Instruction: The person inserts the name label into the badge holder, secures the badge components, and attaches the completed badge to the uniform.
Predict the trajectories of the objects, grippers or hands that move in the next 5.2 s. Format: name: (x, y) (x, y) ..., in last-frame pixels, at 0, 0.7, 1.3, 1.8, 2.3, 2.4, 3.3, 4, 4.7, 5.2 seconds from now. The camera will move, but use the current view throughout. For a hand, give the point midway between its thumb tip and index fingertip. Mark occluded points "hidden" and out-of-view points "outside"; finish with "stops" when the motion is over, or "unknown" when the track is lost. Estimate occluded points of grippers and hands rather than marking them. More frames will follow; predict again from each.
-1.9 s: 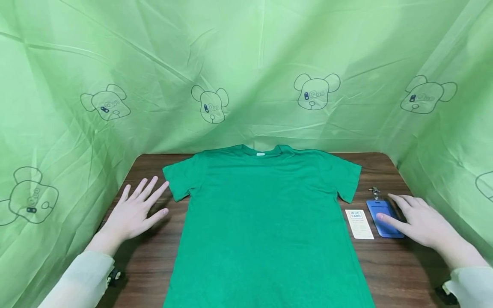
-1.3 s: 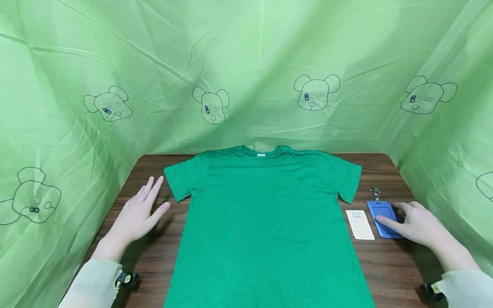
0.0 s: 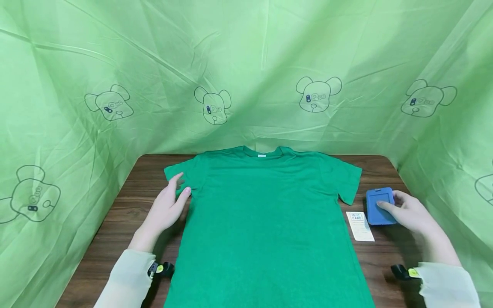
blue badge holder frame with clear window: (381, 206) (322, 184) (284, 189) (273, 193) (271, 196) (272, 198) (273, 199) (275, 199) (270, 198) (267, 196)
blue badge holder back plate: (381, 208) (321, 186) (284, 190) (272, 195) (271, 198) (271, 199) (273, 199) (275, 199) hidden hidden
metal badge clip with clear strap: hidden hidden hidden (274, 171) (273, 173) (273, 173) (283, 174) (282, 179) (277, 184) (269, 183)
left hand: (183, 180) (224, 170) (250, 174) (258, 183) (263, 190) (263, 191) (266, 199) (270, 201) (269, 192) (266, 191)
right hand: (383, 200) (326, 176) (285, 181) (273, 184) (271, 188) (272, 186) (282, 178) (281, 180) (276, 183) (268, 187)

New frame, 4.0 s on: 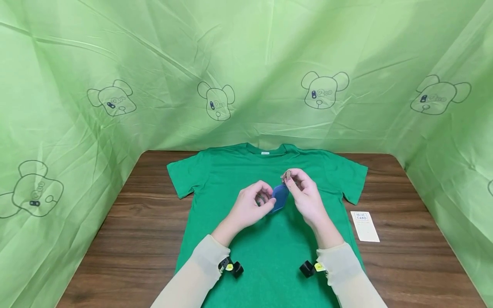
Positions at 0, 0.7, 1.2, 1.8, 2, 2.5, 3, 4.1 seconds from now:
blue badge holder frame with clear window: (278, 198) (273, 197) (270, 195) (270, 194) (270, 194) (270, 195) (268, 196) (266, 189)
metal badge clip with clear strap: (286, 177) (281, 182) (273, 182) (274, 180) (274, 179) (272, 181) (272, 182) (276, 180)
left hand: (273, 199) (272, 191) (269, 189) (268, 190) (268, 190) (266, 191) (266, 191) (267, 185)
right hand: (285, 178) (279, 182) (271, 185) stops

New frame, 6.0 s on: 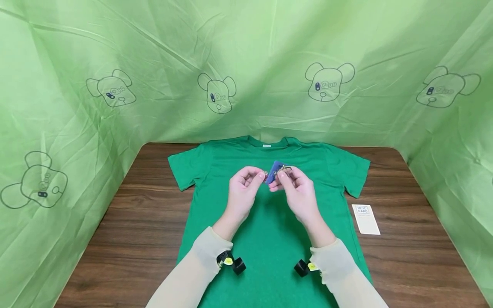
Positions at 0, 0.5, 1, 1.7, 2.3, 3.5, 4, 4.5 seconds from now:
metal badge clip with clear strap: (284, 169) (288, 169) (289, 169) (290, 167) (292, 166) (309, 164) (326, 163) (360, 167)
left hand: (263, 175) (262, 174) (264, 176) (270, 178) stops
right hand: (277, 175) (281, 171) (281, 170) (285, 169) (286, 169) (304, 165) (322, 166) (355, 170)

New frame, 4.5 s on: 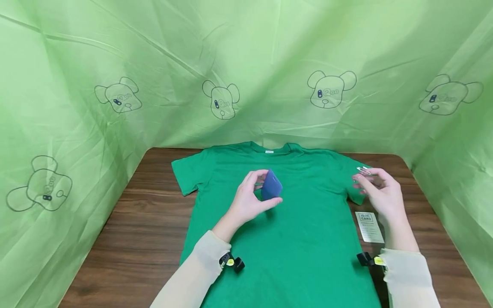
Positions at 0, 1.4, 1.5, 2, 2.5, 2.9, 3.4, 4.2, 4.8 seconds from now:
blue badge holder frame with clear window: (271, 186) (273, 187) (273, 187) (273, 187) (272, 187) (272, 188) (275, 191) (281, 189) (283, 189)
blue badge holder back plate: (272, 186) (273, 187) (273, 187) (274, 187) (273, 187) (273, 189) (276, 191) (281, 189) (284, 189)
metal badge clip with clear strap: (363, 173) (383, 190) (382, 191) (379, 191) stops
right hand: (358, 176) (388, 194) (388, 194) (389, 194) (375, 178) (338, 173) (301, 187) (299, 191) (298, 190)

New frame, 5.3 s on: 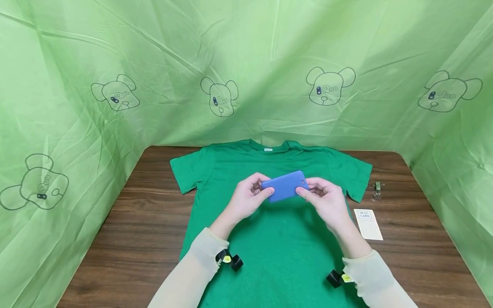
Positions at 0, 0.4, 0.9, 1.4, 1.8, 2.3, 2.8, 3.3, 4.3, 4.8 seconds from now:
blue badge holder back plate: (285, 187) (285, 187) (287, 186) (291, 185) (293, 185) (298, 183) (298, 182) (298, 180) (303, 177) (319, 172)
right hand: (299, 187) (299, 187) (299, 188) (298, 188) (298, 188) (302, 185) (303, 183) (304, 182) (311, 180) (327, 173)

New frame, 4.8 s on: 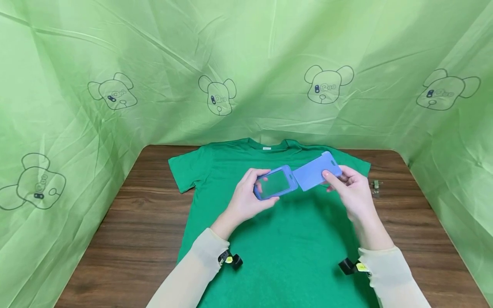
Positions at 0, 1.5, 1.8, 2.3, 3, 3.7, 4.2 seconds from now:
blue badge holder back plate: (317, 171) (389, 194) (400, 204) (401, 208) stops
right hand: (325, 172) (395, 187) (405, 196) (411, 200) (409, 200) (386, 189) (378, 202)

